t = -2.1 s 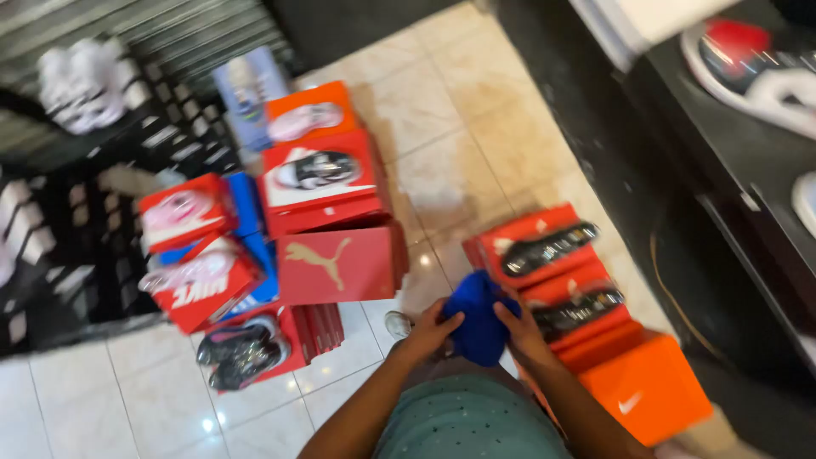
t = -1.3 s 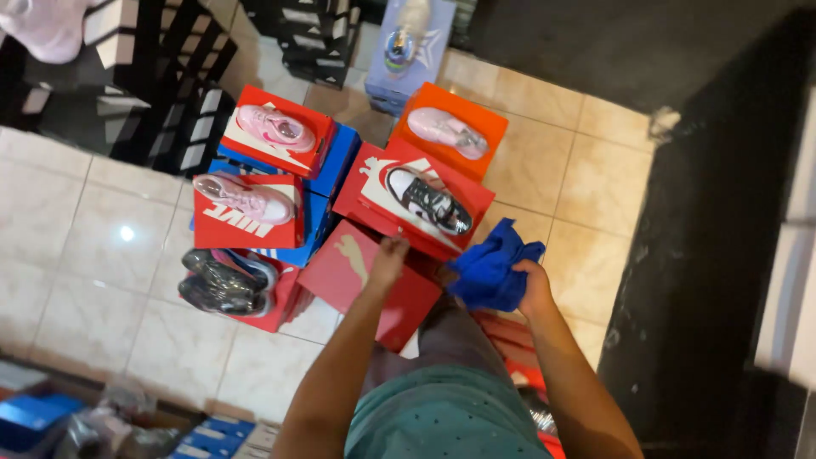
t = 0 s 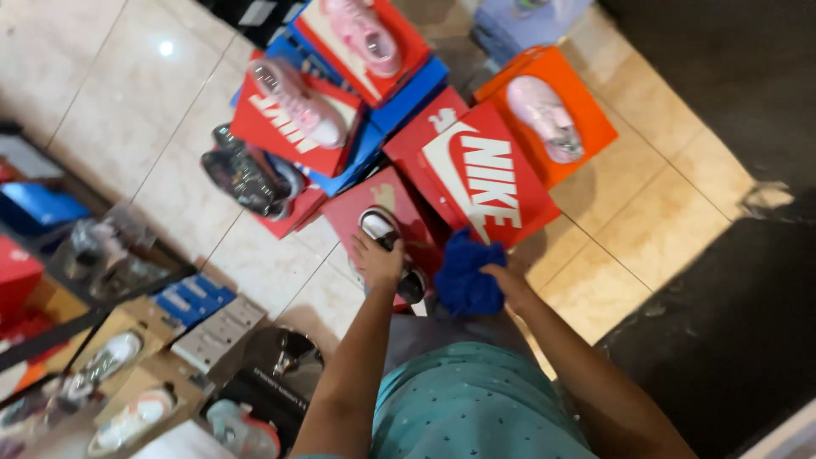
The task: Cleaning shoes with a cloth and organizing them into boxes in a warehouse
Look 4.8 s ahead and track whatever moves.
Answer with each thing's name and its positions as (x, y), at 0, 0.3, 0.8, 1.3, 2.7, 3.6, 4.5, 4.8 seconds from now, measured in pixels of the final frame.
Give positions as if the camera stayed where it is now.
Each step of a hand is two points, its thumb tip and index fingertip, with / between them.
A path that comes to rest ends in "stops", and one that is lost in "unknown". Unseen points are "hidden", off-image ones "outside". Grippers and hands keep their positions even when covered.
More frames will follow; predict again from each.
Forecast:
blue cloth: (469, 275) (532, 250) (445, 195) (476, 185) (515, 184) (474, 136) (515, 221) (524, 228)
left hand: (402, 241)/(359, 229) (438, 185)/(417, 158) (440, 138)/(433, 136) (449, 136)/(442, 138) (455, 139)/(442, 139) (448, 124)/(447, 126) (460, 137)/(437, 133) (463, 142)/(436, 134)
right hand: (480, 269)/(488, 253) (545, 253)/(558, 242) (454, 197)/(467, 172) (463, 210)/(490, 180) (529, 197)/(525, 192) (453, 156)/(472, 122) (505, 233)/(546, 227) (514, 238)/(532, 239)

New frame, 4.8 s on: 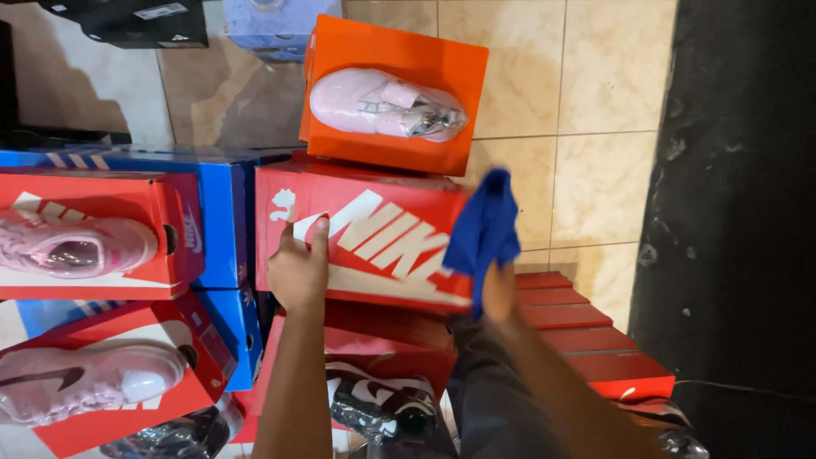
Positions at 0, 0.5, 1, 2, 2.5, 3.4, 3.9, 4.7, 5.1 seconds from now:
blue cloth: (485, 233) (496, 263) (476, 272) (438, 302) (395, 291) (299, 169) (274, 285) (382, 116) (376, 82)
red Nike shoebox: (389, 242) (396, 246) (392, 242) (370, 235) (370, 238) (380, 244) (381, 240) (416, 189) (415, 189)
left hand: (326, 219)/(296, 229) (327, 219)/(299, 230) (323, 226)/(301, 244) (426, 306)/(416, 297) (395, 290)/(386, 285) (300, 151)/(303, 158) (259, 281)/(281, 276) (445, 148)/(389, 107) (426, 111)/(416, 64)
right hand: (484, 259)/(504, 235) (499, 266)/(489, 262) (477, 312)/(491, 279) (374, 233)/(376, 179) (370, 233)/(376, 179) (372, 240)/(376, 182) (379, 237)/(391, 171) (594, 229)/(540, 183) (557, 193)/(543, 166)

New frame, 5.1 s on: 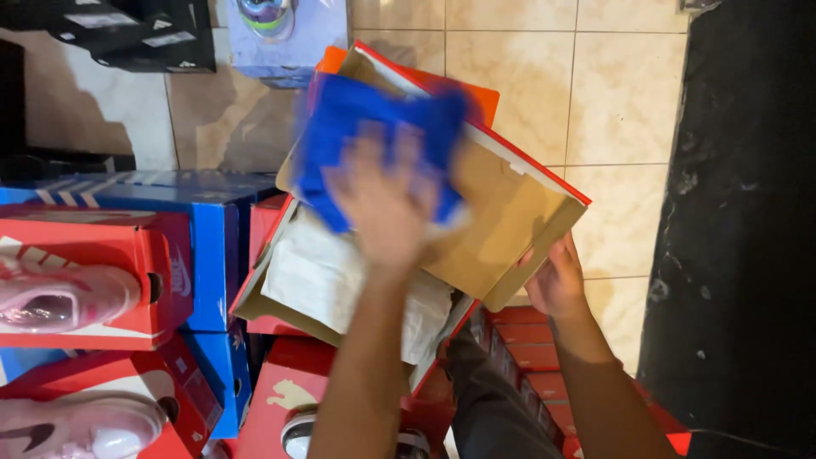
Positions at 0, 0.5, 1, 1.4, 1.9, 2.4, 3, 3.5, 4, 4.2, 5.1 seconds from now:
blue cloth: (374, 143) (359, 133) (376, 148) (510, 199) (457, 167) (388, 139) (379, 193) (299, 443) (304, 370) (294, 430) outside
red Nike shoebox: (414, 236) (407, 238) (408, 235) (406, 229) (401, 233) (415, 232) (436, 225) (376, 265) (429, 303) (498, 337) (648, 419)
left hand: (425, 170)/(415, 126) (405, 158)/(389, 121) (412, 163)/(395, 127) (538, 243)/(551, 212) (517, 195)/(510, 175) (442, 170)/(429, 135) (396, 250)/(392, 216) (294, 419)/(289, 391) (285, 354)/(284, 309) (293, 376)/(321, 320) (534, 453)/(531, 410)
right hand: (560, 247)/(546, 216) (555, 244)/(543, 212) (553, 240)/(541, 207) (564, 242)/(548, 208) (555, 241)/(542, 213) (567, 246)/(556, 219) (576, 310)/(581, 261) (450, 346)/(497, 296) (497, 391)/(507, 350) (601, 449)/(592, 410) outside

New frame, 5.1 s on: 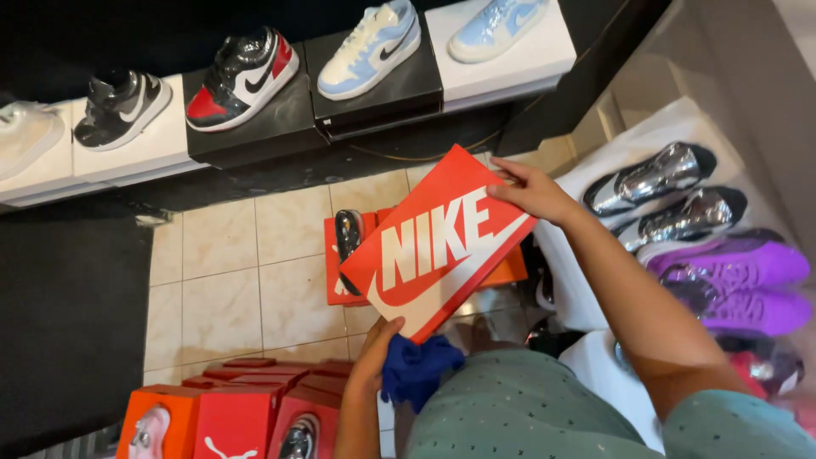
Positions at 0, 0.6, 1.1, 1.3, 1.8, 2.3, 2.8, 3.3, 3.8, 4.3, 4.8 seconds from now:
blue cloth: (418, 367) (532, 279) (481, 253) (480, 252) (499, 265) (529, 358) (481, 402) (425, 383) (435, 344) (448, 341) (495, 270)
black and white Nike sneaker: (300, 439) (300, 439) (300, 439) (300, 439) (300, 439) (300, 439) (300, 439) outside (322, 447) (341, 420) (439, 332)
red Nike shoebox: (440, 242) (568, 134) (543, 120) (539, 126) (563, 147) (641, 366) (599, 318) stops
left hand: (398, 323)/(406, 312) (543, 237)/(529, 248) (491, 207)/(472, 210) (481, 203)/(464, 212) (495, 223)/(484, 238) (525, 317)/(524, 320) (437, 399)/(450, 384) (379, 439)/(382, 443) (313, 452)/(312, 441) (294, 397)/(356, 332) (390, 296)/(410, 276)
right hand: (495, 191)/(493, 163) (556, 190)/(547, 205) (543, 175)/(548, 180) (538, 178)/(547, 188) (560, 195)/(562, 218) (615, 308)/(615, 293) (485, 418)/(469, 388) (426, 390)/(427, 368) (451, 345)/(447, 334) (484, 360)/(451, 290) (479, 280)/(475, 259)

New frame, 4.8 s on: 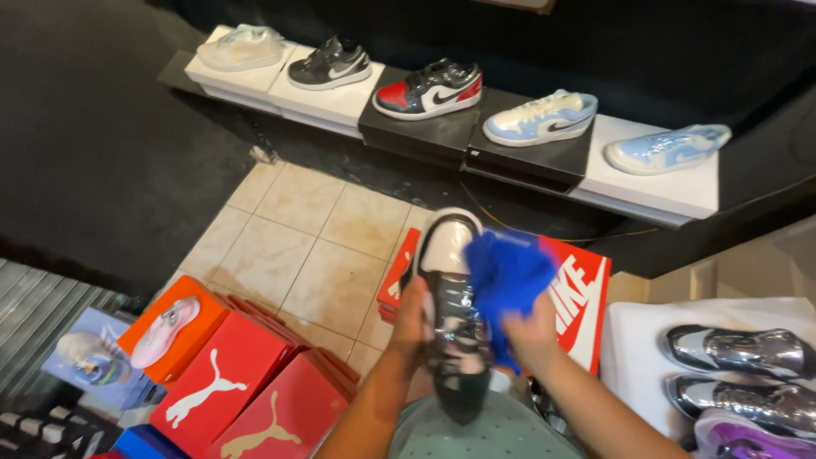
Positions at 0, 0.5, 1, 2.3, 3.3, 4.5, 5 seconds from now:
blue cloth: (509, 280) (492, 230) (424, 283) (473, 273) (450, 293) (418, 297) (429, 300)
black and white Nike sneaker: (453, 312) (454, 308) (435, 310) (438, 304) (422, 314) (393, 293) (435, 354)
left hand: (416, 286)/(435, 279) (431, 285)/(440, 268) (411, 300)/(421, 263) (402, 302)/(407, 275) (394, 301)/(391, 268) (347, 295)/(363, 290) (388, 301)/(397, 283)
right hand: (494, 283)/(495, 270) (479, 260)/(475, 228) (435, 325)/(411, 292) (465, 268)/(445, 253) (437, 267)/(428, 239) (421, 278)/(412, 245) (415, 269)/(412, 226)

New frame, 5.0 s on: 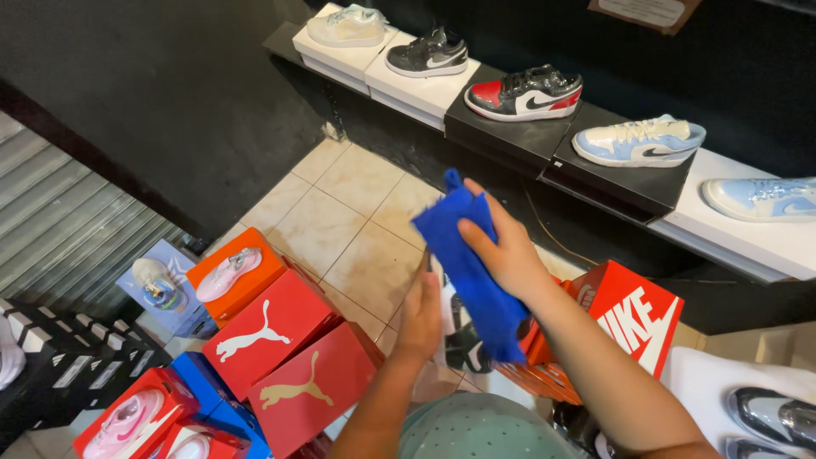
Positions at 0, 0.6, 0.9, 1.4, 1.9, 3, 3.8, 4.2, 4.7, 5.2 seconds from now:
blue cloth: (469, 265) (524, 295) (515, 290) (537, 239) (471, 252) (527, 289) (525, 369) (521, 353) (581, 410) (572, 411)
black and white Nike sneaker: (462, 319) (482, 272) (496, 247) (484, 285) (440, 264) (484, 285) (518, 272) (548, 265) (571, 281) (627, 342)
left hand: (430, 257)/(438, 242) (424, 245)/(449, 231) (467, 281)/(447, 221) (425, 326)/(455, 281) (410, 289)/(427, 282) (457, 353)/(447, 269) (489, 285)/(479, 248) (546, 294)/(521, 265) (551, 315)/(535, 279) (548, 351)/(550, 340)
right hand: (462, 231)/(467, 187) (487, 231)/(494, 212) (521, 252)/(538, 230) (474, 283)/(485, 256) (458, 293)/(454, 242) (569, 242)/(511, 235) (533, 336)/(542, 313) (532, 319)/(539, 309) (569, 365)/(580, 353) (585, 392)/(582, 361)

